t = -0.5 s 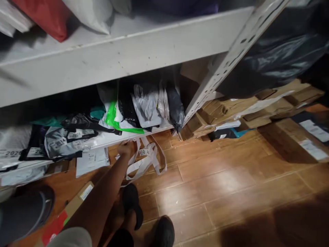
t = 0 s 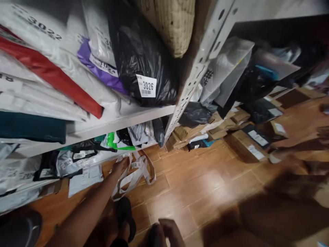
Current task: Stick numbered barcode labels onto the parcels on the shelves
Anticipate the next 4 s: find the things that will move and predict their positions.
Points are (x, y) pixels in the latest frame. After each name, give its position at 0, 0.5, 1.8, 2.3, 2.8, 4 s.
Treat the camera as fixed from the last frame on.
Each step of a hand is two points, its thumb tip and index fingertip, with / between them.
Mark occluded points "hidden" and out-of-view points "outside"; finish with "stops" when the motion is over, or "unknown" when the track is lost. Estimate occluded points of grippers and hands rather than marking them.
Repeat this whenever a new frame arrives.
white barcode label 3027: (136, 165) (144, 178) (175, 104) (149, 87) (147, 86) (144, 91)
left hand: (126, 157)/(126, 159) (143, 182)/(141, 179) outside (154, 34)/(154, 46) outside/(150, 32) unknown

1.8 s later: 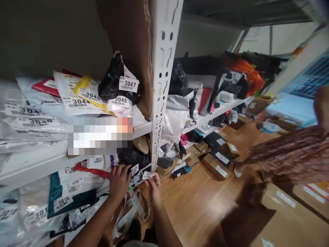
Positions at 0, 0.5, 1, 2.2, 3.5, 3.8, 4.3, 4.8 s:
white barcode label 3026: (135, 169) hidden hidden hidden (128, 174) (136, 174) (143, 174) (142, 172)
white barcode label 3027: (148, 176) (140, 160) (140, 159) (137, 166) (139, 160) stops
small white plastic parcel 3025: (107, 162) (107, 162) (107, 162) (107, 162) (118, 156) (114, 160) stops
left hand: (131, 169)/(132, 163) (138, 164)/(139, 166) (139, 171)/(138, 173) (125, 174)/(127, 176) (116, 152)/(115, 154) (112, 160)/(110, 165) (112, 160)/(106, 167) (112, 161)/(106, 167)
right hand: (149, 176)/(152, 173) (141, 168)/(139, 158) (140, 170)/(140, 157) (141, 166)/(140, 168) (135, 165)/(134, 170) (142, 162)/(139, 168) (149, 161)/(144, 170) (147, 160)/(143, 168)

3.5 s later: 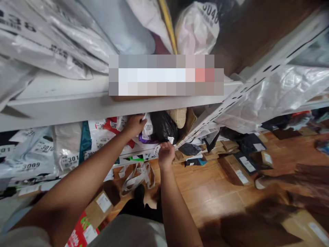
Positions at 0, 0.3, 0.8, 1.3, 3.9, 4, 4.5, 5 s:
white barcode label 3026: (157, 149) (168, 152) (175, 154) (175, 152) (165, 140) (163, 130) (159, 121) (155, 122)
small white plastic parcel 3025: (147, 126) (143, 130) (143, 133) (145, 131) (145, 138) (145, 139) (145, 135) (144, 130)
left hand: (146, 121)/(144, 123) (142, 129)/(138, 133) (142, 129)/(135, 135) (143, 130)/(135, 135) (150, 127)/(152, 130) (149, 128)/(150, 132) (144, 131)/(147, 135) (136, 145)/(140, 148)
right hand: (168, 142)/(164, 147) (177, 141)/(172, 147) (185, 142)/(178, 151) (183, 141)/(178, 148) (173, 144)/(166, 139) (174, 140)/(168, 131) (169, 129)/(162, 122) (163, 127)/(158, 123)

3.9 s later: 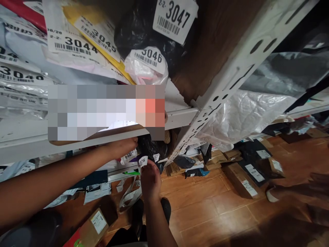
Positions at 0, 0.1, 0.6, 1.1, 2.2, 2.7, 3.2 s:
white barcode label 3026: (143, 161) (141, 151) (139, 141) (135, 142) (124, 152) hidden hidden
small white plastic parcel 3025: (129, 156) (128, 157) (125, 155) (121, 152) (122, 146) (124, 148) (134, 143)
left hand: (134, 145)/(136, 148) (132, 146)/(134, 150) (127, 150)/(131, 154) (112, 169)/(117, 171) (123, 155)/(115, 145) (122, 150)/(110, 144) (116, 151)/(109, 141)
right hand: (153, 165)/(147, 159) (152, 161)/(147, 151) (149, 148)/(144, 141) (144, 146)/(139, 142) (128, 151)/(131, 153) (124, 166)/(127, 150) (137, 148)/(139, 134)

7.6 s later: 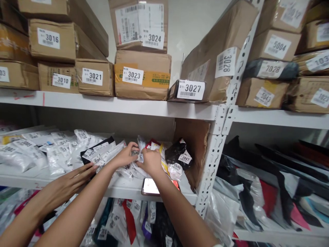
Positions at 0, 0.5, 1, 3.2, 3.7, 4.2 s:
left hand: (135, 156)/(138, 147) (135, 159)/(134, 153) (135, 150)/(133, 148) (128, 228)/(129, 223) (146, 207)/(146, 204) unknown
right hand: (139, 160)/(143, 154) (143, 156)/(144, 153) (144, 155)/(146, 152) outside/(164, 246) outside (168, 244)/outside

